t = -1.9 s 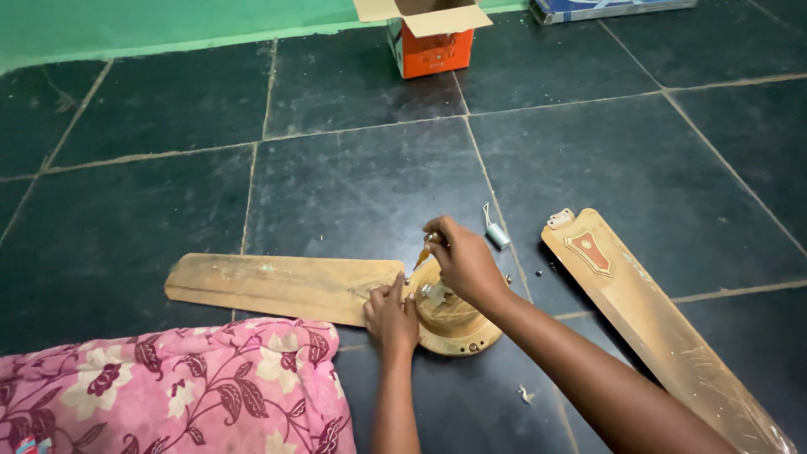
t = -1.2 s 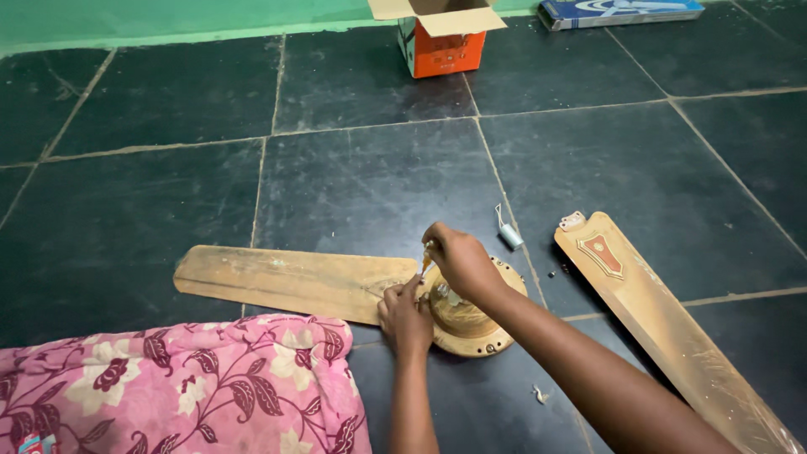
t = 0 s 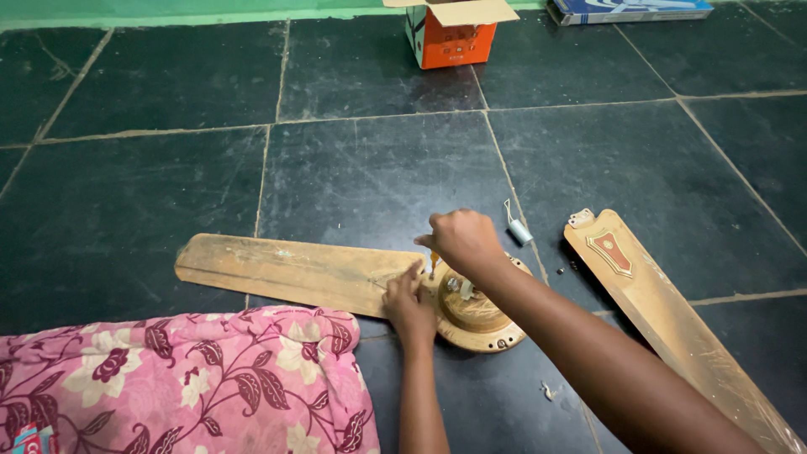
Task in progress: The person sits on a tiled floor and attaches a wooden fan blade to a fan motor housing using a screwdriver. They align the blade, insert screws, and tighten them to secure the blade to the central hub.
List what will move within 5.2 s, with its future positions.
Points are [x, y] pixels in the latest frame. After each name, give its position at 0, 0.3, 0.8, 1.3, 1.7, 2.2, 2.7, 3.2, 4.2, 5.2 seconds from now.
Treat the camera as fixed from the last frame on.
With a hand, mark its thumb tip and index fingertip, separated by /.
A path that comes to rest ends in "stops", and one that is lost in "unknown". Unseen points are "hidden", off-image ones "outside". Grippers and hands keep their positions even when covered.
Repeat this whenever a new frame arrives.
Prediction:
left hand: [424, 286]/[418, 259] [427, 270]/[404, 243] [425, 270]/[413, 261] [422, 268]/[419, 255] [427, 265]/[414, 257] [426, 271]/[418, 258] [423, 267]/[410, 255] [426, 263]/[419, 244] [425, 264]/[419, 249] [443, 299]/[399, 274]
right hand: [417, 243]/[443, 237] [414, 237]/[452, 244] [404, 250]/[428, 259] [423, 253]/[423, 246] [401, 257]/[417, 246] [419, 262]/[417, 247] [417, 253]/[421, 245] [423, 258]/[415, 253] [429, 254]/[431, 248] [422, 247]/[444, 245]

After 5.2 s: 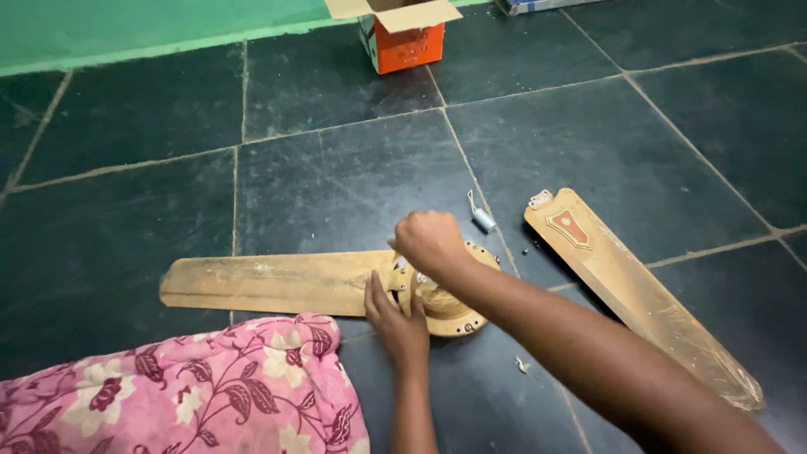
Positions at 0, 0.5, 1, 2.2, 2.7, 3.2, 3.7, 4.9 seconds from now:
yellow-handled screwdriver: [397, 256] hidden hidden [447, 225] [419, 235] [420, 239] [425, 238] [460, 246]
round tan fan motor housing: [449, 290] [449, 290] [449, 290] [449, 290] [449, 290] [449, 290] [453, 284] [475, 286]
left hand: [417, 291]/[373, 273] [433, 365]/[398, 340] outside/[381, 429] [374, 262]/[354, 246] [399, 302]/[381, 274] [422, 328]/[398, 294] [426, 314]/[424, 310] [466, 327]/[433, 323]
right hand: [390, 246]/[411, 241] [469, 245]/[467, 239] [632, 313]/[628, 289] [459, 214]/[459, 207] [424, 233]/[421, 226] [441, 239]/[424, 229] [433, 226]/[435, 221] [477, 237]/[473, 232]

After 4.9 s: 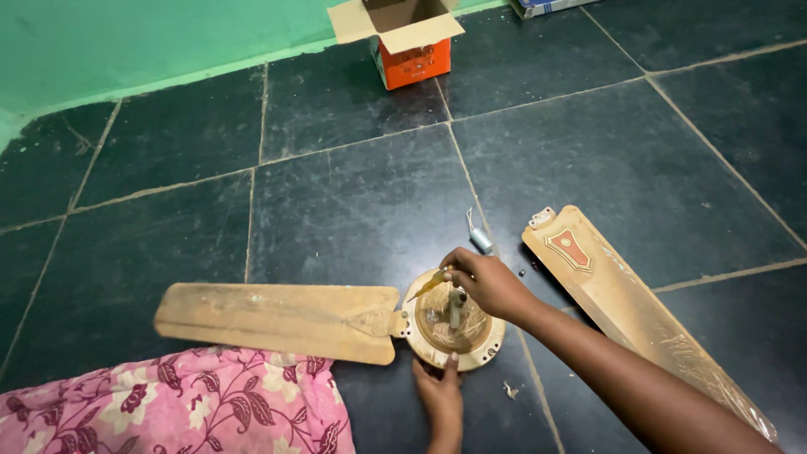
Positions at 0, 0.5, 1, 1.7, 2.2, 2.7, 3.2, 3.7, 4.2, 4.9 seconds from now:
yellow-handled screwdriver: [431, 284] [422, 300] [425, 305] [422, 307] [419, 311] [397, 309] [394, 311] [393, 313] [392, 313] hidden
plain dusty tan fan blade: [280, 319] [276, 341] [275, 354] [274, 393] [265, 390] [262, 393] [239, 407] [238, 409] [237, 405] [229, 425]
left hand: [453, 356]/[424, 349] [420, 359]/[405, 361] [359, 384]/[356, 383] [381, 383]/[377, 382] [378, 384]/[375, 384] [379, 384]/[377, 388] [386, 372]/[365, 360] [402, 365]/[376, 329] [400, 377]/[399, 335] [387, 363]/[373, 337]
right hand: [447, 275]/[446, 268] [445, 294]/[442, 285] [447, 298]/[442, 289] [447, 307]/[443, 296] [442, 309]/[439, 298] [410, 307]/[407, 295] [406, 309]/[401, 298] [397, 308]/[398, 300] [396, 308]/[397, 302] [390, 312]/[398, 304]

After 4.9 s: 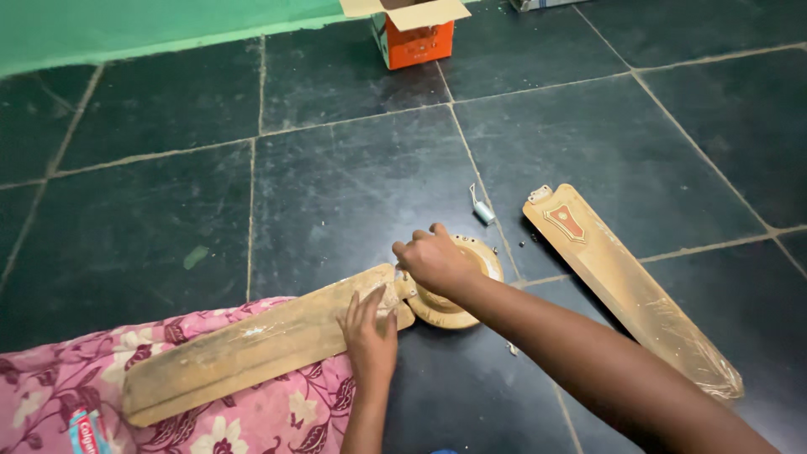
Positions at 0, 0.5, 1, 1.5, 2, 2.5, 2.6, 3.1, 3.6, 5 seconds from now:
plain dusty tan fan blade: [267, 344] [333, 357] stops
left hand: [394, 315]/[382, 290] [398, 269]/[396, 260] [399, 270]/[400, 270] [393, 265]/[390, 267] [405, 257]/[405, 261] [395, 266]/[386, 260] [391, 257]/[388, 258] [400, 266]/[396, 258] [380, 261]/[377, 263] [409, 267]/[407, 269]
right hand: [400, 266]/[407, 258] [401, 273]/[401, 263] [434, 291]/[426, 271] [443, 300]/[441, 290] [442, 297]/[441, 289] [443, 298]/[441, 290] [442, 298]/[442, 290] [441, 299]/[442, 289] [442, 299]/[444, 291] [448, 302]/[446, 293]

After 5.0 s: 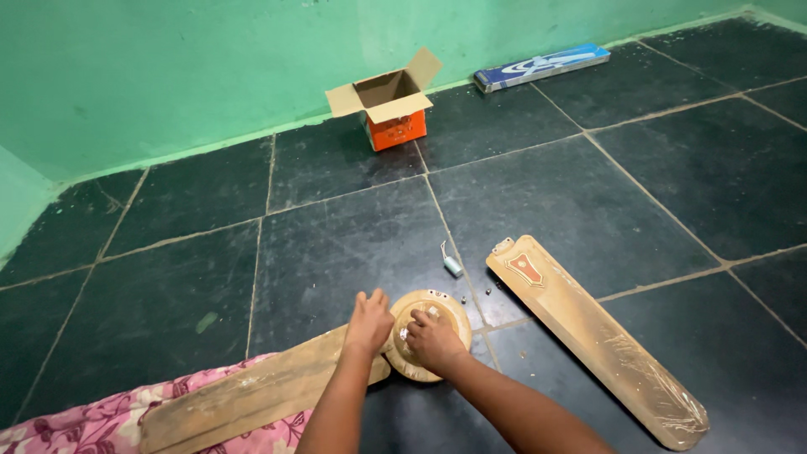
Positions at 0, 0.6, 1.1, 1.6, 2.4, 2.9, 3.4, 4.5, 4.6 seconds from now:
yellow-handled screwdriver: hidden hidden hidden hidden hidden hidden [367, 324] [388, 326] [397, 318]
left hand: [380, 319]/[380, 321] [384, 331]/[383, 324] [377, 326]/[375, 326] [375, 324]/[373, 325] [385, 316]/[383, 320] [385, 328]/[383, 332] [369, 326]/[363, 322] [371, 369]/[364, 362] [379, 376]/[352, 357]
right hand: [415, 349]/[415, 341] [414, 348]/[414, 339] [414, 348]/[415, 339] [416, 351]/[416, 339] [420, 349]/[421, 341] [424, 350]/[424, 345] [428, 349]/[425, 343] [397, 327]/[394, 320] [407, 319]/[408, 313]

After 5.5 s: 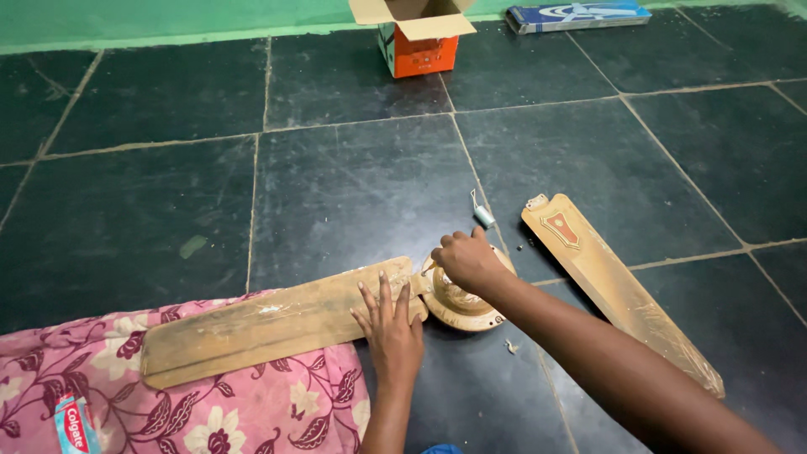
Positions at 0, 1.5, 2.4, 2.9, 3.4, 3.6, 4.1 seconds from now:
yellow-handled screwdriver: [430, 265] [479, 234] [581, 281] [572, 281] [561, 286] stops
plain dusty tan fan blade: [284, 322] [271, 325] [299, 304] stops
left hand: [419, 317]/[406, 283] [438, 329]/[428, 297] [522, 299]/[526, 285] [501, 244]/[501, 231] [476, 230]/[473, 232] [480, 232]/[478, 236] [492, 233]/[490, 236]
right hand: [447, 262]/[441, 261] [488, 246]/[489, 230] [587, 290]/[591, 288] [581, 294]/[585, 289] [574, 302]/[574, 292] stops

